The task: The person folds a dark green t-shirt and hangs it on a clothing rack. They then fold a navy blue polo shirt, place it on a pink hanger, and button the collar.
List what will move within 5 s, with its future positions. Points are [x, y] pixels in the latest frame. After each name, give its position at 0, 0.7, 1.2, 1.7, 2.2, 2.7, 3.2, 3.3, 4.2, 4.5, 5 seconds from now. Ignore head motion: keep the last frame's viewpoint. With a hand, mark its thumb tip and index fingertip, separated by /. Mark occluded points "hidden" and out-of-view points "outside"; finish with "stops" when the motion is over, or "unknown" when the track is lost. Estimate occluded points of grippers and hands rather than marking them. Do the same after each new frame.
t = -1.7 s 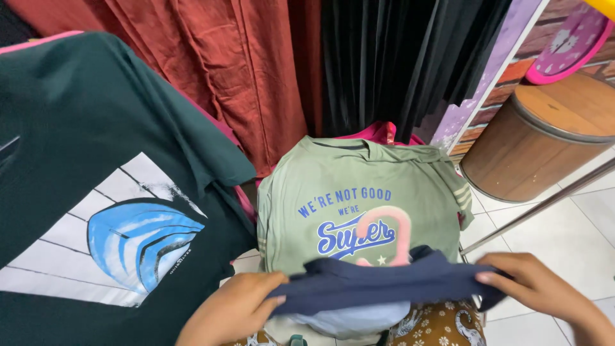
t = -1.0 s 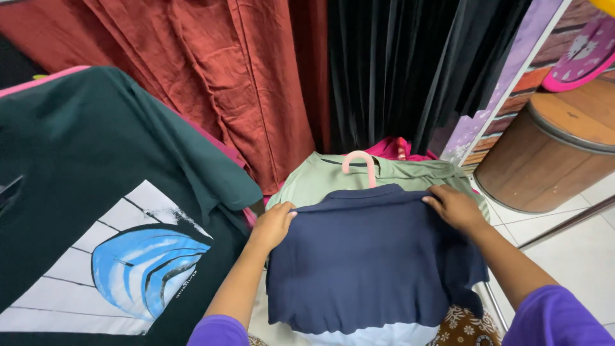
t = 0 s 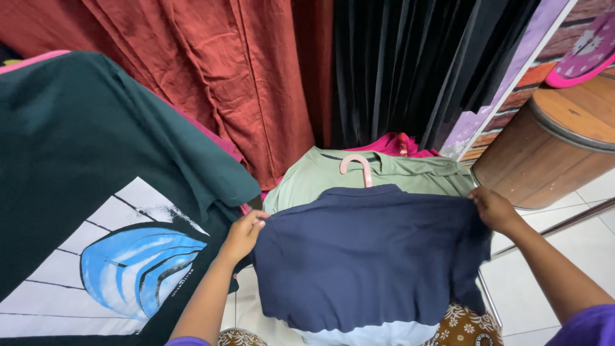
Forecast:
navy blue polo shirt: [365, 259] [369, 255] [369, 255] [369, 255] [369, 255] [369, 255] [369, 255] [369, 255] [369, 255] [369, 255] [350, 270]
light pink plastic hanger: [368, 179] [368, 173] [368, 173] [368, 173] [368, 173] [368, 173] [368, 173] [368, 173] [368, 173] [368, 173] [338, 242]
left hand: [262, 226]/[267, 217] [336, 244]/[321, 209] [362, 258]/[346, 223] [349, 262]/[328, 234] [343, 235]/[330, 209] [344, 233]/[329, 206] [342, 233]/[326, 205] [342, 234]/[326, 206] [344, 263]/[326, 234] [369, 269]/[349, 242] [373, 257]/[348, 247]
right hand: [477, 201]/[472, 196] [382, 229]/[387, 199] [362, 241]/[371, 211] [367, 258]/[378, 224] [346, 230]/[344, 205] [386, 242]/[384, 210] [350, 270]/[358, 237] [353, 269]/[361, 236] [409, 225]/[409, 205] [416, 202]/[414, 187] [400, 300]/[398, 281]

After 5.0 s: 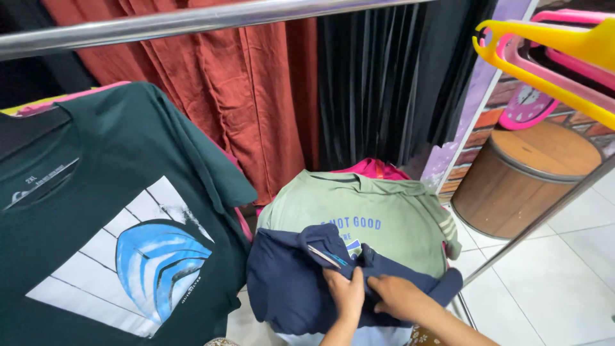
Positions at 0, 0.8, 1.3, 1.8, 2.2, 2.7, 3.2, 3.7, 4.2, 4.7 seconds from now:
navy blue polo shirt: [336, 284] [345, 284] [377, 296] [387, 286] [369, 272] [355, 253] [350, 257] [353, 258] stops
light pink plastic hanger: [325, 256] [366, 289] [409, 246] [396, 232] [372, 207] [343, 196] stops
left hand: [356, 270]/[334, 262] [340, 333]/[342, 317] [328, 286]/[329, 269] [305, 240]/[299, 233] [297, 225]/[284, 219] [346, 292]/[341, 271] [346, 279]/[333, 252] [351, 272]/[337, 242] stops
right hand: [381, 308]/[378, 290] [381, 244]/[356, 230] [502, 244]/[489, 231] [477, 245]/[482, 232] [452, 218]/[461, 205] [372, 267]/[381, 267] [348, 234]/[350, 228] [349, 218]/[350, 211] [363, 212]/[361, 206] [357, 203]/[357, 199]

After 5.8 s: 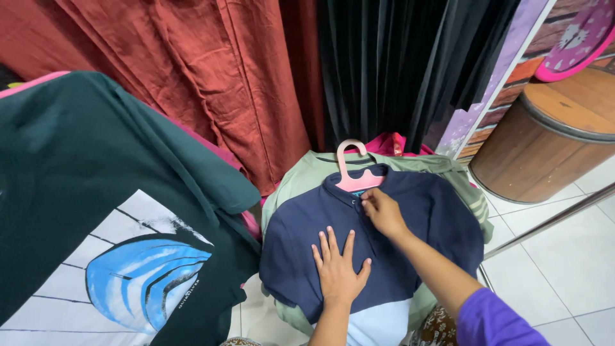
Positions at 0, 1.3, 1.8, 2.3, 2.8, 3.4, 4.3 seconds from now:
left hand: [367, 261]/[350, 230] [372, 254]/[349, 229] [364, 246]/[369, 237] [370, 243]/[369, 243] [369, 243]/[370, 240] [369, 239]/[366, 237] [369, 240]/[365, 238]
right hand: [367, 205]/[365, 200] [376, 238]/[378, 213] [386, 244]/[383, 238] [380, 247]/[379, 241] stops

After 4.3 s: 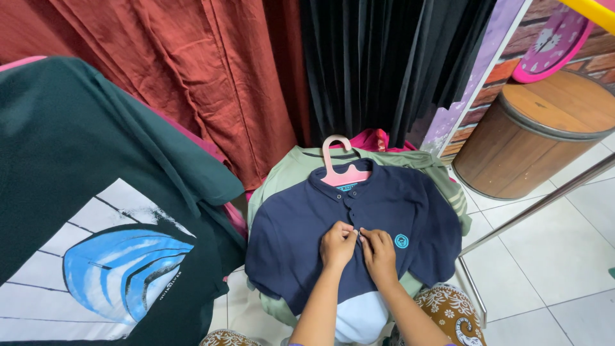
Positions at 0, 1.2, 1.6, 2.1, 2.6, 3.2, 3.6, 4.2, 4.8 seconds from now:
left hand: [354, 234]/[350, 232] [347, 223]/[345, 218] [346, 222]/[347, 218] [352, 220]/[349, 219] [346, 219]/[344, 217] [346, 219]/[344, 217] [345, 219]/[343, 216] [343, 221]/[334, 223] [338, 214]/[337, 208]
right hand: [362, 239]/[362, 231] [357, 227]/[355, 223] [354, 226]/[353, 218] [354, 228]/[353, 221] [354, 228]/[352, 219] [354, 228]/[352, 225] [353, 227]/[351, 218] [352, 227]/[349, 216] [353, 207]/[352, 207]

